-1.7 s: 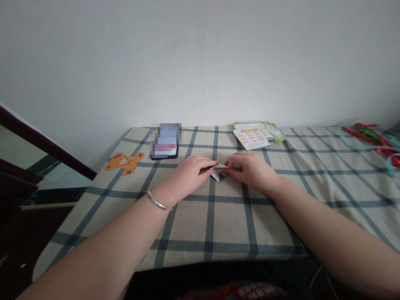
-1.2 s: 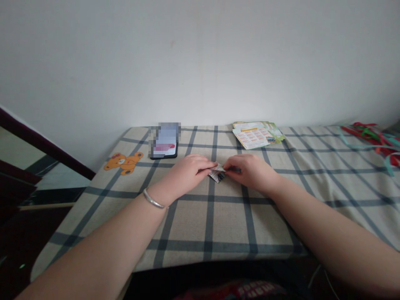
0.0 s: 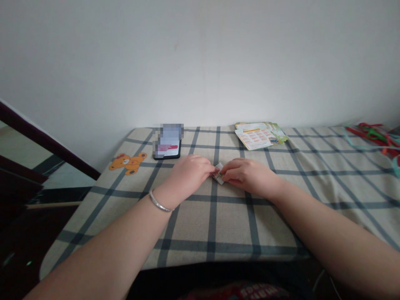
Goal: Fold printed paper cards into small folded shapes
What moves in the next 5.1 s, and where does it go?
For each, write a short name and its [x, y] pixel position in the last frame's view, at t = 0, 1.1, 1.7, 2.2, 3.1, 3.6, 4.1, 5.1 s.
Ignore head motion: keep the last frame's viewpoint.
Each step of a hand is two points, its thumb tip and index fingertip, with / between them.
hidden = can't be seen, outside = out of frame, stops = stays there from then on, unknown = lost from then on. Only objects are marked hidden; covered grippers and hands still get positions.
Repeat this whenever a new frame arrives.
right hand: [226, 180]/[224, 185] [229, 170]/[224, 169] [225, 177]/[221, 180] [226, 177]/[220, 180] [220, 174]/[218, 171] [220, 174]/[218, 165] [222, 174]/[217, 164] [229, 172]/[233, 177]

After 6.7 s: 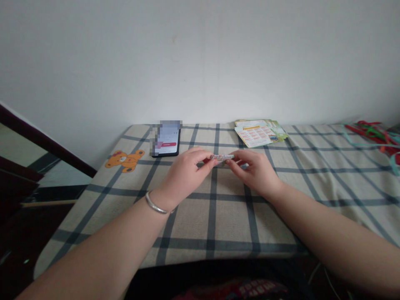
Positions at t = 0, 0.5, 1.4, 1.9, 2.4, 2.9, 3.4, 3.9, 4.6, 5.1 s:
left hand: [216, 161]/[215, 164] [216, 166]/[214, 172] [218, 163]/[217, 170] [219, 164]/[219, 166] [217, 166]/[219, 169] [218, 165]/[220, 169] [217, 163]/[218, 165] [218, 163]/[219, 167] [218, 165]/[219, 169] [218, 164]/[216, 170]

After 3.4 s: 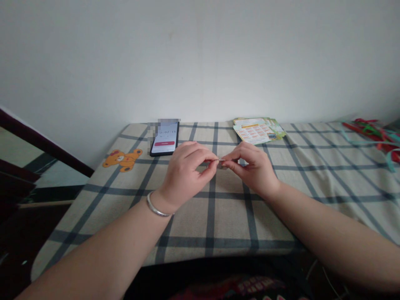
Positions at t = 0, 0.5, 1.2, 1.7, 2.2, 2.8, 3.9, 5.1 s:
small folded printed paper: [222, 160] [222, 161] [221, 163] [220, 163] [222, 158] [220, 166] [222, 172] [219, 171]
left hand: [215, 161]/[216, 163] [216, 161]/[217, 165] [216, 163]/[217, 167] [216, 162]/[214, 168] [212, 156]/[213, 159] [212, 165]/[213, 166] [217, 179]/[216, 176] [209, 172]/[209, 174]
right hand: [222, 164]/[224, 164] [222, 164]/[225, 165] [222, 164]/[224, 166] [222, 166]/[223, 168] [224, 160]/[228, 162] [222, 171]/[222, 171] [228, 179]/[230, 179] [230, 167]/[233, 170]

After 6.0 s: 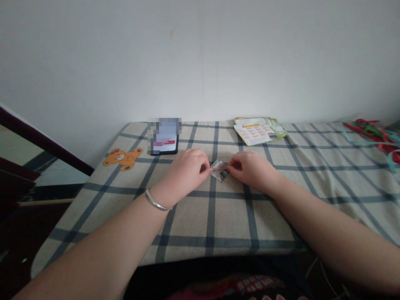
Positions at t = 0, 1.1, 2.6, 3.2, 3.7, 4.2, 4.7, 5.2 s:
left hand: [209, 169]/[207, 172] [218, 172]/[217, 175] [216, 172]/[217, 172] [212, 173]/[216, 176] [211, 176]/[215, 176] unknown
right hand: [229, 167]/[234, 172] [226, 167]/[227, 172] [225, 169]/[221, 171] [226, 168]/[227, 171] [228, 171]/[225, 174] [238, 170]/[234, 173] [239, 168]/[233, 173] [244, 167]/[231, 171]

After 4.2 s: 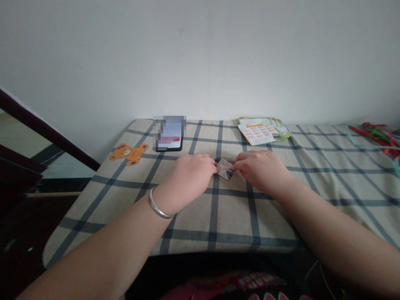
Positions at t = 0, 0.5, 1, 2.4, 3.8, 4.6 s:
right hand: [242, 168]/[237, 172] [242, 167]/[236, 172] [248, 166]/[234, 170] [234, 166]/[232, 164] [233, 164]/[231, 163] [231, 169]/[224, 167]

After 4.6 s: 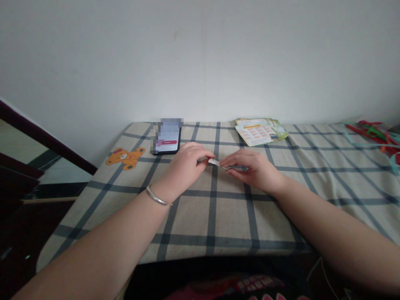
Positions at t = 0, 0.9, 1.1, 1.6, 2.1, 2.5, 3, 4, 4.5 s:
left hand: [208, 160]/[214, 159] [217, 171]/[219, 169] [218, 178]/[219, 173] [215, 177]/[214, 177] [210, 173]/[210, 177] [213, 173]/[209, 177] [215, 170]/[210, 174] [213, 169]/[208, 174] [216, 174]/[218, 175]
right hand: [228, 172]/[221, 169] [227, 178]/[223, 178] [228, 178]/[225, 178] [229, 178]/[226, 180] [233, 173]/[234, 176] stops

